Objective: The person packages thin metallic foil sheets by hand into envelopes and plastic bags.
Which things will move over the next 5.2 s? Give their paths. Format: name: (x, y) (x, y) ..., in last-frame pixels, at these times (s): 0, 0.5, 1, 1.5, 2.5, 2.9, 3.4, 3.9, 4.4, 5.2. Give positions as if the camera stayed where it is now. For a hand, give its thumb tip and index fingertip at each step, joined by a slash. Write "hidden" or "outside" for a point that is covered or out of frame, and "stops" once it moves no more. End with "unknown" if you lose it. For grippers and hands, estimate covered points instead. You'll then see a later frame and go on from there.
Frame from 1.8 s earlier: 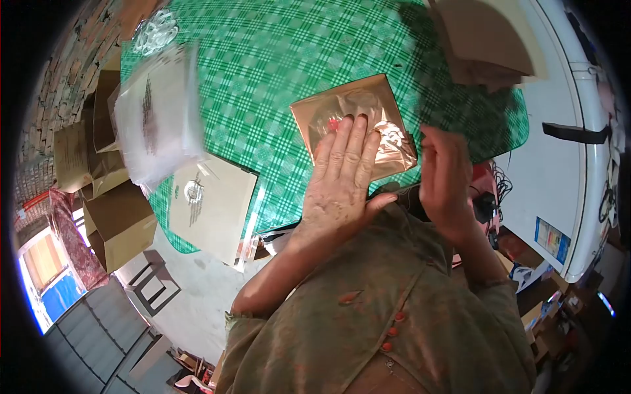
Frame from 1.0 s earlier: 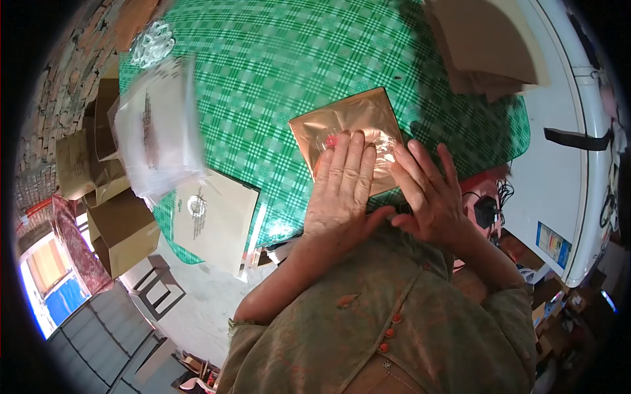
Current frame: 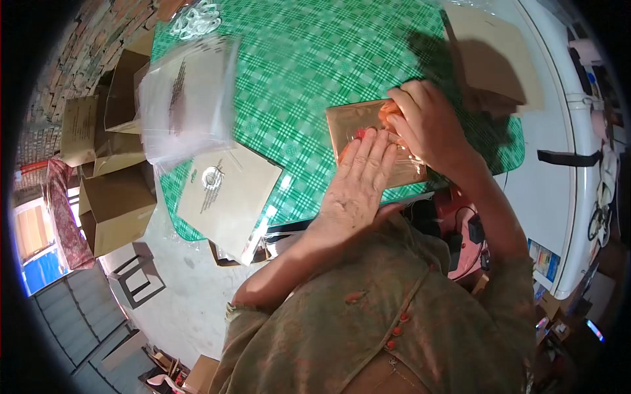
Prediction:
folded copper foil sheet: (377, 146) (384, 176) (400, 231) (352, 238) (369, 207) (402, 206) (410, 202) (394, 200) (373, 201) (364, 233)
clear bag with beige card insert: (230, 199) (230, 199) (230, 199) (230, 199) (225, 191) (284, 175) (338, 128) (337, 129) (336, 129) (326, 114)
left hand: (398, 209)/(390, 144) (368, 208)/(395, 181) (372, 244)/(381, 236) (336, 226)/(352, 228) (245, 210)/(235, 198) (299, 201)/(294, 191) (361, 142)/(352, 133) (361, 139)/(358, 123) (364, 175)/(366, 150) (303, 148)/(306, 143)
right hand: (392, 121)/(392, 97) (417, 159)/(419, 143) (429, 244)/(416, 204) (374, 220)/(371, 211) (379, 174)/(379, 177) (418, 176)/(419, 184) (421, 180)/(423, 182) (404, 177)/(407, 178) (402, 160)/(394, 175) (373, 199)/(374, 211)

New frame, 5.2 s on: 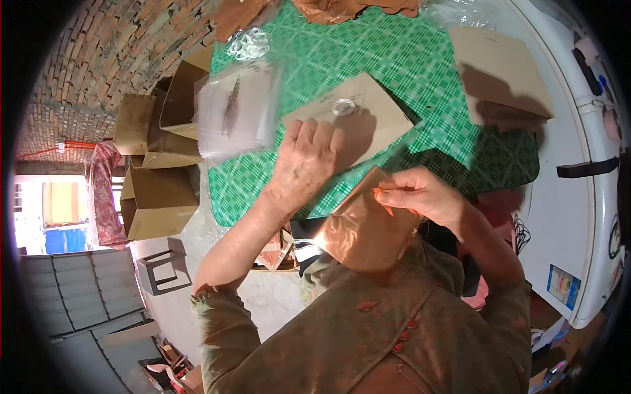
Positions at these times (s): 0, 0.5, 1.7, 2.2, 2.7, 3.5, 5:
folded copper foil sheet: (369, 223) (363, 209) (374, 206) (361, 200) (358, 202) (351, 234) (341, 232)
clear bag with beige card insert: (347, 126) (356, 133) (337, 165) (346, 163) (335, 177) (329, 217) (321, 226)
left hand: (325, 150)/(327, 145) (337, 148)/(335, 143) (356, 202)/(359, 182) (299, 151)/(292, 136) (302, 150)/(307, 159) (303, 200)/(312, 205) (320, 241)/(322, 234)
right hand: (378, 193)/(380, 205) (376, 177)/(380, 193) (370, 180)/(379, 186) (366, 177)/(376, 184) (360, 179)/(368, 182) (352, 211)/(358, 207) (362, 206)/(352, 192)

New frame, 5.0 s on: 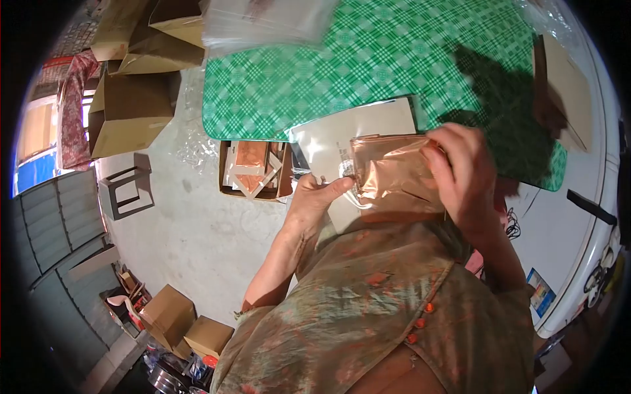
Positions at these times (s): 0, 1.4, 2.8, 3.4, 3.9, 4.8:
folded copper foil sheet: (397, 177) (394, 142) (433, 72) (429, 74) (425, 110) (408, 82)
clear bag with beige card insert: (361, 161) (389, 124) (428, 58) (425, 60) (426, 93) (418, 80)
left hand: (349, 179)/(347, 170) (367, 124)/(366, 115) (444, 69)/(454, 36) (440, 74)/(454, 42) (446, 134)/(464, 85) (421, 137)/(450, 90)
right hand: (430, 153)/(431, 133) (448, 134)/(454, 124) (418, 105)/(453, 51) (414, 111)/(453, 57) (441, 152)/(479, 108) (440, 162)/(442, 144)

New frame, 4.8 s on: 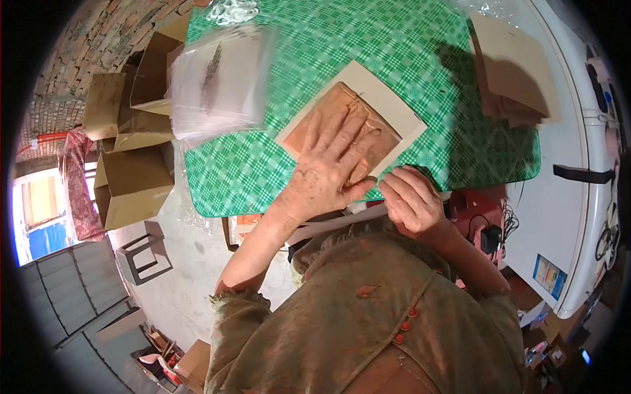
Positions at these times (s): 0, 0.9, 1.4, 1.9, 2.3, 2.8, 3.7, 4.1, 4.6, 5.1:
clear bag with beige card insert: (351, 130) (345, 117) (345, 117) (348, 124) (351, 127) stops
left hand: (366, 182)/(378, 132) (349, 168)/(377, 121) (366, 166)/(386, 122) (298, 123)/(280, 89) (290, 117)/(300, 97) (284, 119)/(301, 98) (284, 117)/(296, 96) (286, 118)/(295, 95) (296, 118)/(306, 88) (376, 130)/(384, 100)
right hand: (390, 199)/(385, 183) (383, 193)/(385, 168) (382, 195)/(382, 173) (389, 185)/(382, 170) (364, 208)/(355, 183) (365, 196)/(353, 172) (347, 182)/(333, 157) (347, 178)/(338, 155) (356, 181)/(335, 153) (350, 183)/(338, 155)

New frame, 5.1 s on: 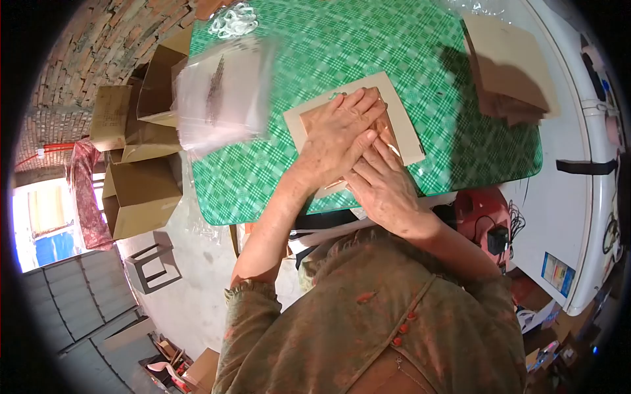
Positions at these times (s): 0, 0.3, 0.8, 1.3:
left hand: (374, 135)/(381, 106) (377, 135)/(382, 105) (388, 154)/(382, 101) (390, 167)/(382, 100)
right hand: (352, 188)/(340, 161) (376, 215)/(369, 179) (394, 202)/(405, 167) (376, 205)/(390, 165)

